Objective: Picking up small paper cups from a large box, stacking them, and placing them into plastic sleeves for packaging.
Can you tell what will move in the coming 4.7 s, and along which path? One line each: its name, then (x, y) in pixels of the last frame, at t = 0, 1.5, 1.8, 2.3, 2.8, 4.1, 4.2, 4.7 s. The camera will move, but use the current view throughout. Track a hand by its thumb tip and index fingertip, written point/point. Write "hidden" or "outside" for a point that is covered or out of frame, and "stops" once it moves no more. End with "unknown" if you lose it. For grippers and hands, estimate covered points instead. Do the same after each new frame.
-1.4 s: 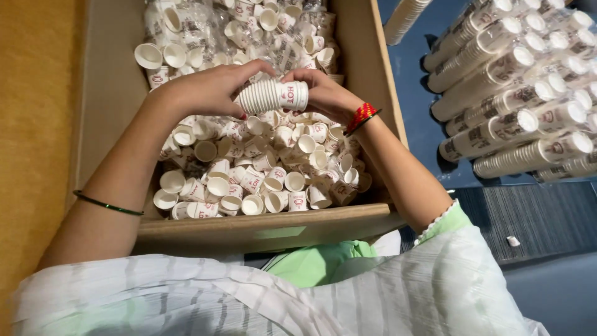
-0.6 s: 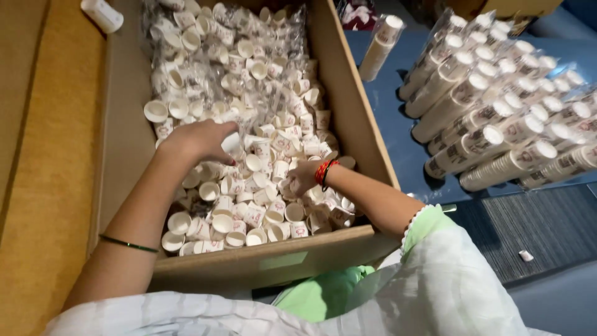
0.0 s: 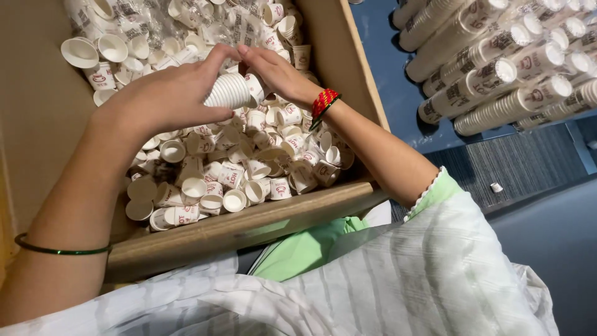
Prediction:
tall stack of paper cups: (222, 91) (211, 105) (209, 97) (211, 83) (211, 71) (208, 84) (215, 86) (207, 82)
handful of paper cups: hidden hidden (282, 114) (274, 97) (278, 92) (280, 72) (281, 66) (256, 61)
left hand: (230, 117)/(226, 61) (210, 136)/(228, 92) (206, 119)/(225, 72) (207, 123)/(221, 67) (204, 104)/(236, 25) (209, 116)/(230, 46) (214, 117)/(237, 39) (201, 113)/(222, 41)
right hand: (244, 50)/(239, 67) (293, 145)/(288, 121) (294, 133)/(288, 118) (253, 81)/(240, 59) (256, 65)/(237, 47) (260, 42)/(249, 55) (272, 25)/(260, 43) (246, 39)/(244, 60)

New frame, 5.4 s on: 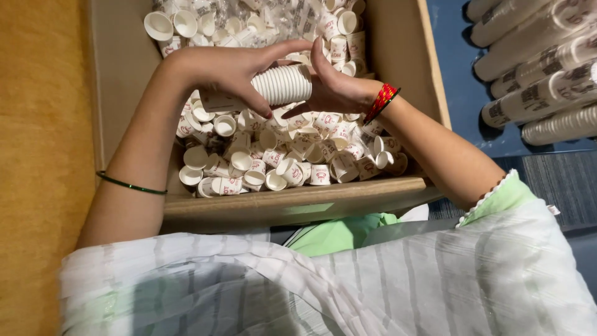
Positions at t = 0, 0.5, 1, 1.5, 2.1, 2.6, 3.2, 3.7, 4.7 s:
tall stack of paper cups: (266, 88) (249, 96) (253, 103) (252, 89) (258, 80) outside (542, 121) (508, 123) (495, 130)
left hand: (269, 117)/(310, 39) (253, 124)/(283, 83) (260, 132)/(286, 86) (254, 119)/(272, 52) (269, 84)/(263, 24) outside outside/(255, 0) outside outside
right hand: (316, 47)/(273, 67) (315, 134)/(321, 116) (328, 122)/(322, 112) (315, 70)/(305, 55) (298, 95)/(277, 56) (381, 65)/(395, 3) (497, 133)/(512, 118) (464, 142)/(490, 129) (502, 194)/(562, 191)

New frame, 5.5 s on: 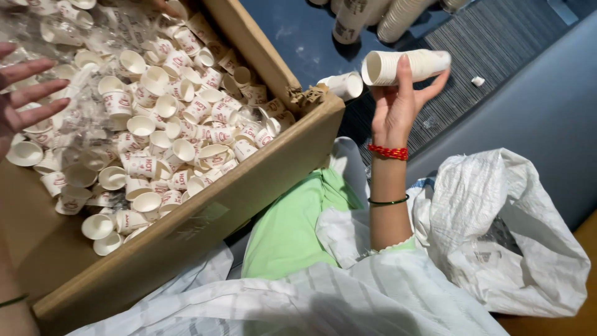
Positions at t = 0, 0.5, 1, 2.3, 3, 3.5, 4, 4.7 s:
tall stack of paper cups: (406, 66) (376, 72) (332, 58) (346, 36) (346, 36) (346, 36) (346, 29) (321, 34)
handful of paper cups: hidden hidden hidden (212, 82) (173, 87) (177, 111) (191, 100) (210, 121)
right hand: (400, 62)/(446, 65) (399, 75)/(388, 67) (314, 67)/(350, 47) (405, 142)/(419, 131) (200, 75)/(195, 49) (185, 124)/(170, 83) outside (225, 117)/(222, 74)

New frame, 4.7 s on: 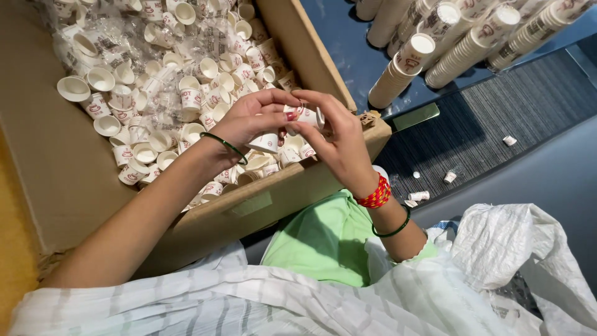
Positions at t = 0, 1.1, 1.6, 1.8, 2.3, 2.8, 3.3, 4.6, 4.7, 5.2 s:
clear plastic sleeve: hidden hidden hidden hidden (157, 75) (263, 69) (402, 208) (400, 146) (455, 117) (450, 39)
left hand: (290, 112)/(298, 101) (221, 85)/(225, 82) unknown

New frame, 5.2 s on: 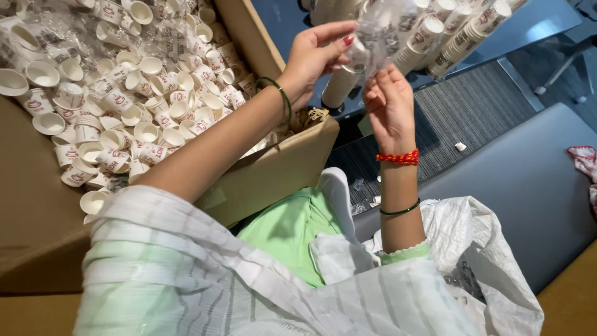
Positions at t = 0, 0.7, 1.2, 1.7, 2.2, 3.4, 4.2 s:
tall stack of paper cups: (341, 82) (341, 82) (354, 74) (345, 134) (380, 172) (330, 204) (302, 202)
clear plastic sleeve: (382, 33) (357, 32) (360, 65) (340, 137) (377, 175) (326, 206) (297, 205)
left hand: (349, 43)/(354, 30) (324, 58)/(325, 42) (324, 87)/(327, 81) (370, 93)/(370, 86) (393, 127)/(395, 121) (349, 152)/(345, 157) (348, 143)/(336, 156)
right hand: (385, 67)/(378, 61) (351, 81)/(350, 79) (349, 99)/(353, 97) (400, 116)/(382, 105) (399, 166)/(389, 135) (371, 154)/(355, 159) (349, 169)/(348, 156)

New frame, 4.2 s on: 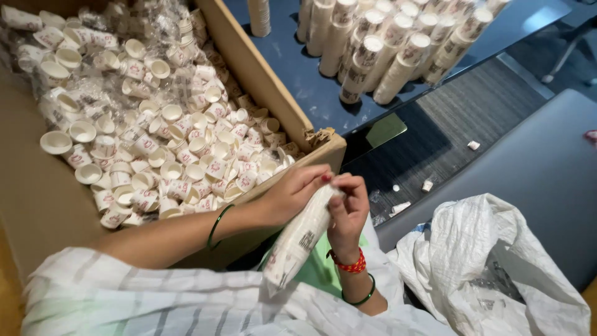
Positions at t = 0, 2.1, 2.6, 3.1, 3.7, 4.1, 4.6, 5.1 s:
tall stack of paper cups: (300, 237) (354, 85) stops
clear plastic sleeve: (300, 239) (355, 84) stops
handful of paper cups: hidden hidden hidden hidden (130, 88) (135, 74) (124, 92) (129, 108)
right hand: (336, 198)/(336, 184) (216, 194)/(196, 178) (185, 261)/(137, 284) (208, 209)/(177, 220) (132, 112)/(115, 73) (132, 79)/(128, 41) (129, 116)/(96, 63) (139, 119)/(99, 79)

